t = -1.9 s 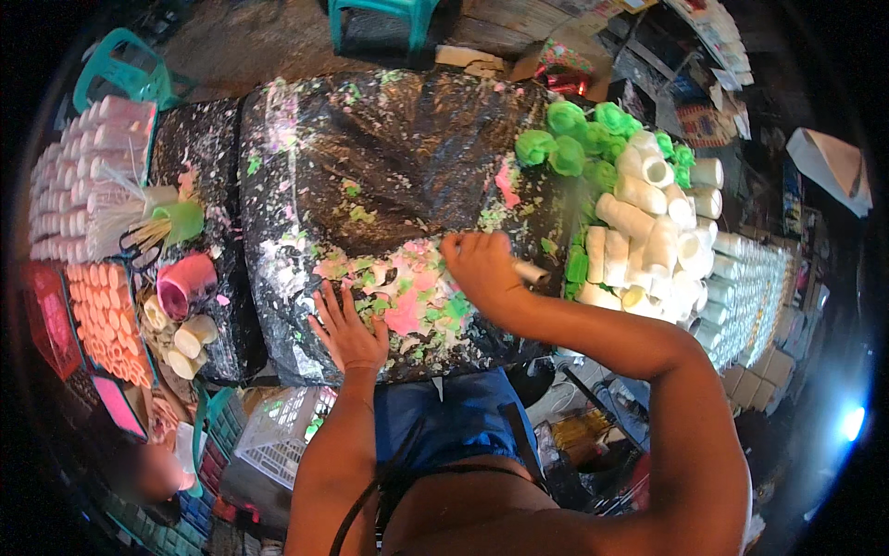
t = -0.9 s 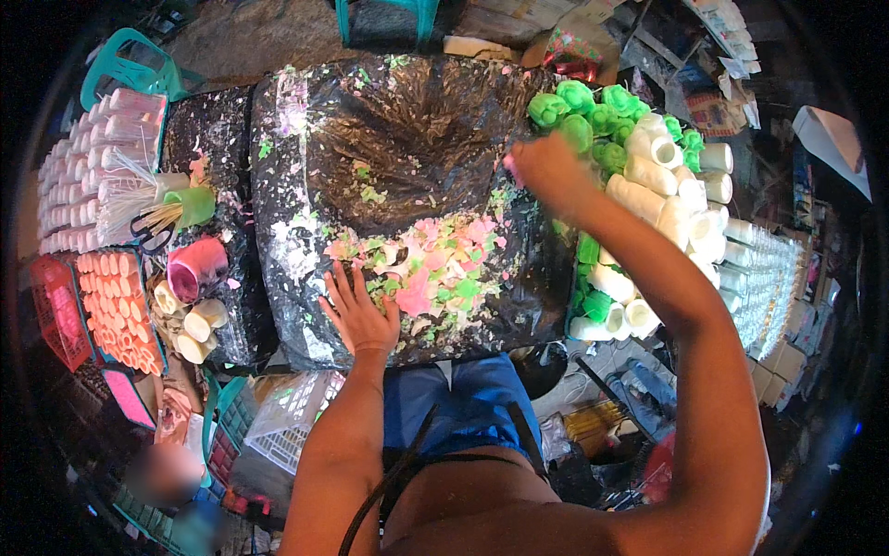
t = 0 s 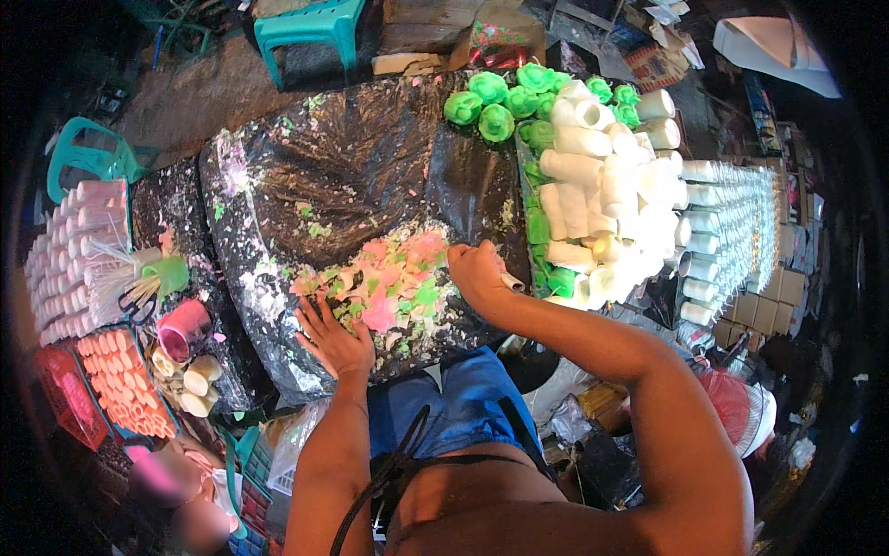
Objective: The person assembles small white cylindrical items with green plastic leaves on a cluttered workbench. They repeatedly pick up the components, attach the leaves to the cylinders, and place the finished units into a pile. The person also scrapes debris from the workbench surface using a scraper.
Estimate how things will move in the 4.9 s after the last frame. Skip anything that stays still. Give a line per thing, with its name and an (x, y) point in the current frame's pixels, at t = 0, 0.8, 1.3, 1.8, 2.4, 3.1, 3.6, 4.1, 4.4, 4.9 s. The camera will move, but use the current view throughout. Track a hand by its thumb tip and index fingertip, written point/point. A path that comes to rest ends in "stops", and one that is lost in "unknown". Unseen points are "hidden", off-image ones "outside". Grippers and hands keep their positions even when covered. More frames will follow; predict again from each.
metal scraper with pale handle: (503, 277) (489, 276) (455, 267) (481, 193) (497, 243) (488, 253) (490, 276) (437, 199) (297, 193) (409, 288)
pile of pink and green scraps: (392, 275) (388, 277) (375, 283) (390, 282) (390, 282) (390, 282) (390, 282) (390, 282) (390, 282) (410, 301)
right hand: (469, 264)/(471, 253) (442, 260)/(452, 258) (439, 256)/(438, 252) (495, 203)/(495, 201) (507, 266)/(506, 243) (486, 281)/(489, 253) (488, 301)/(492, 276) (442, 215)/(442, 203) (313, 200)/(318, 194) (429, 314)/(413, 288)

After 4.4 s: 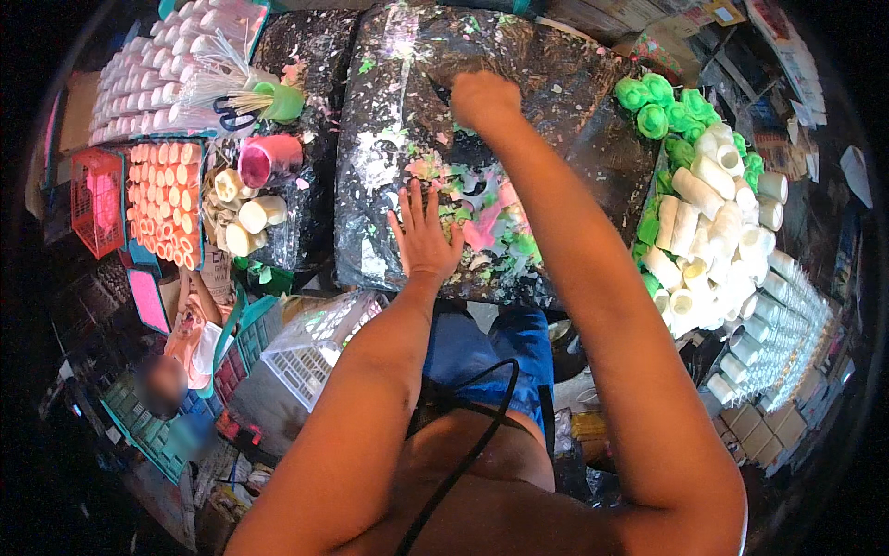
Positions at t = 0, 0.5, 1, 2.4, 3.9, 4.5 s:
metal scraper with pale handle: (449, 89) (511, 222) hidden (549, 180) stops
pile of pink and green scraps: (486, 220) (506, 236) stops
right hand: (466, 100)/(469, 99) (528, 252)/(520, 223) (520, 32)/(526, 31) (521, 35)/(514, 29) (481, 37)/(473, 19) (470, 25)/(484, 18)

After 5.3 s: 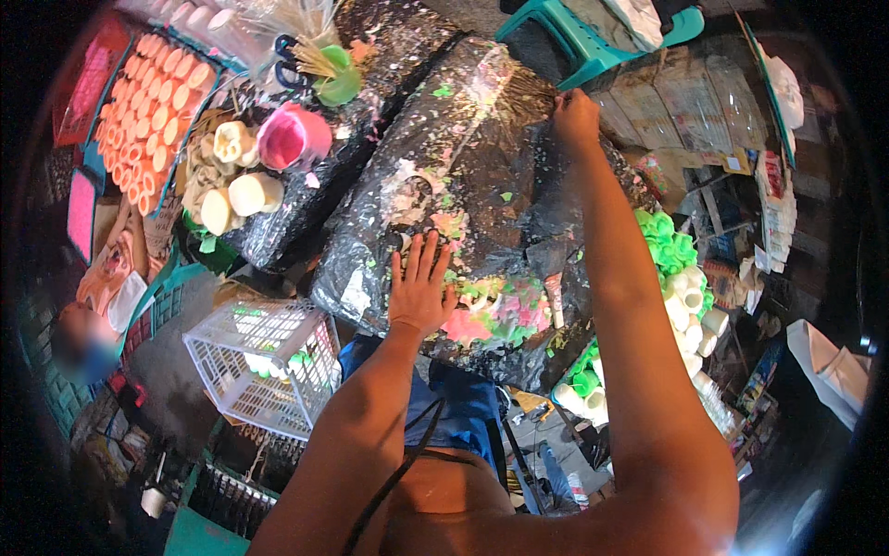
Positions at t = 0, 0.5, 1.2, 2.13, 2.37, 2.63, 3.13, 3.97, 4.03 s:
right hand: (557, 96)/(562, 98) (547, 151)/(546, 146) (549, 130)/(551, 117) (542, 120)/(545, 107) (541, 117)/(546, 108) (542, 113)/(547, 110) (550, 110)/(551, 120) (553, 272)/(566, 280) (546, 276)/(557, 285)

